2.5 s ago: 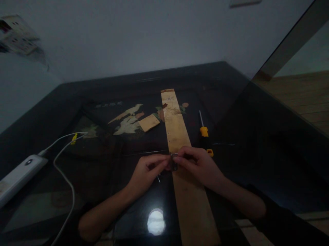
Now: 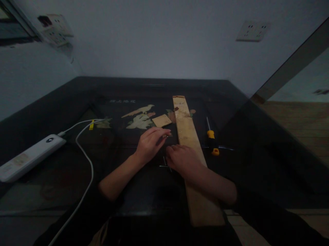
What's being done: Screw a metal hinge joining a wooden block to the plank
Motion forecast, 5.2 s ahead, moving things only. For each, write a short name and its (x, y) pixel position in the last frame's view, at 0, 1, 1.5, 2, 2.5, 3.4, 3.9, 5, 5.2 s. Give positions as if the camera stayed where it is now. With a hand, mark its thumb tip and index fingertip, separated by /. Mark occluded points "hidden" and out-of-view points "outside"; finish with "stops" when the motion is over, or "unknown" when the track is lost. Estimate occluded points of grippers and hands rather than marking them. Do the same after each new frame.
small metal hinge: (167, 135) (173, 138) (185, 139) (192, 143) (183, 139) (181, 140) (183, 139) stops
small silver screw: hidden (202, 135) (201, 136) (200, 136) (199, 137) (195, 135) stops
left hand: (166, 138)/(170, 132) (174, 136)/(173, 131) (187, 135)/(185, 137) (194, 139)/(192, 142) (186, 135)/(182, 137) (185, 137)/(181, 136) (185, 138)/(181, 139) (184, 138)/(182, 132) (185, 137)/(182, 130)
right hand: (168, 156)/(167, 155) (192, 136)/(194, 137) (196, 132)/(197, 134) (197, 133)/(198, 135) (199, 133)/(199, 135) (194, 136)/(195, 136) (192, 133)/(193, 134) stops

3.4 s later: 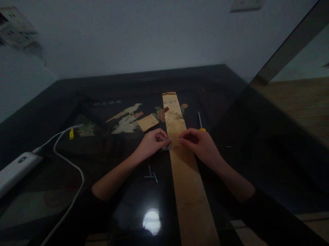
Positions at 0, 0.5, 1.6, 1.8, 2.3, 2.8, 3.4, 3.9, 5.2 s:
long wooden plank: (183, 160) (183, 160) (183, 160) (183, 160) (184, 166) (185, 167) (184, 160) (184, 160) (183, 163)
small silver screw: (179, 139) (178, 141) (178, 138) (177, 138) (178, 137) hidden hidden hidden (171, 138)
left hand: (171, 141)/(167, 140) (171, 142)/(166, 143) (171, 142)/(169, 134) (171, 140)/(170, 131) (172, 140)/(169, 128) (172, 140)/(169, 128) (171, 143)/(169, 128) (169, 144)/(170, 127) (174, 142)/(173, 131)
right hand: (179, 141)/(180, 140) (176, 138)/(178, 138) (176, 137)/(179, 139) (177, 136)/(180, 138) (178, 137)/(180, 138) (176, 141)/(176, 142) (179, 155)/(173, 152) (178, 157)/(171, 151) (173, 136)/(170, 136)

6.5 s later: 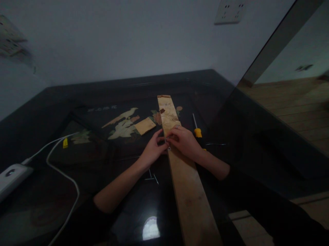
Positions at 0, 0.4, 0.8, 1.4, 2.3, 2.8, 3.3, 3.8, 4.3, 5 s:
yellow and black screwdriver: (198, 135) (198, 135) (199, 136) (197, 134) (203, 95) (192, 105) (190, 107) (191, 106) (190, 108) (177, 108)
right hand: (168, 139)/(167, 139) (168, 140)/(166, 138) (194, 137)/(194, 126) (199, 139)/(199, 127) (208, 75)/(208, 78) (192, 88)/(196, 90) (188, 90)/(192, 93) (188, 93)/(195, 91) (190, 99)/(193, 90) (171, 94)/(168, 90)

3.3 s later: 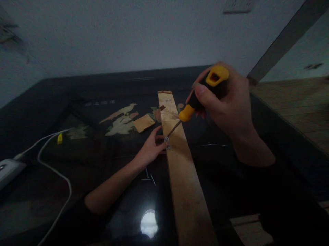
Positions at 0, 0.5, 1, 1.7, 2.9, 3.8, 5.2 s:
yellow and black screwdriver: (193, 105) (193, 104) (193, 106) (178, 105) (183, 107) stops
right hand: (191, 84)/(196, 88) (192, 88)/(199, 86) (193, 95)/(198, 85) (171, 89)/(168, 83) (188, 93)/(176, 84) (175, 75)/(188, 80) (179, 88)/(180, 82)

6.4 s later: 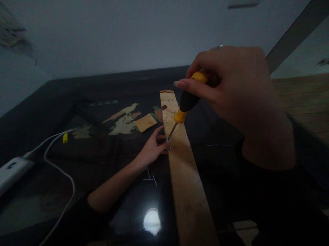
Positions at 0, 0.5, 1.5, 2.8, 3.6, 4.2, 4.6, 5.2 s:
right hand: (174, 83)/(186, 82) (171, 86)/(179, 85) (173, 103)/(173, 80) (170, 91)/(182, 83) (166, 94)/(177, 87) (182, 96)/(174, 90) (179, 97)/(172, 85) (179, 100)/(171, 87)

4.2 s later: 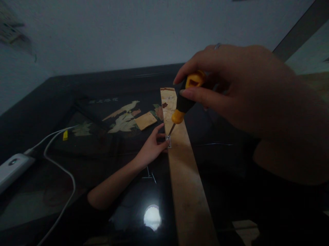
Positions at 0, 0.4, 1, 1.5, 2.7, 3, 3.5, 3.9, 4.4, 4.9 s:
yellow and black screwdriver: (182, 107) (181, 108) (181, 107) (180, 107) (179, 108) (177, 109) (182, 101) (185, 100) (186, 98) (188, 92)
left hand: (171, 140)/(164, 125) (171, 140)/(164, 124) (168, 138)/(164, 124) (169, 138)/(167, 128) (170, 139)/(170, 133) (171, 139)/(171, 135) (171, 139)/(170, 129) (170, 143)/(167, 126) (168, 139)/(162, 123) (150, 157)/(154, 156)
right hand: (184, 92)/(175, 86) (180, 93)/(173, 82) (180, 96)/(172, 83) (177, 106)/(168, 81) (173, 108)/(164, 85) (172, 106)/(160, 84) (178, 94)/(168, 71) (181, 92)/(171, 71) (181, 92)/(173, 64) (179, 69)/(194, 53)

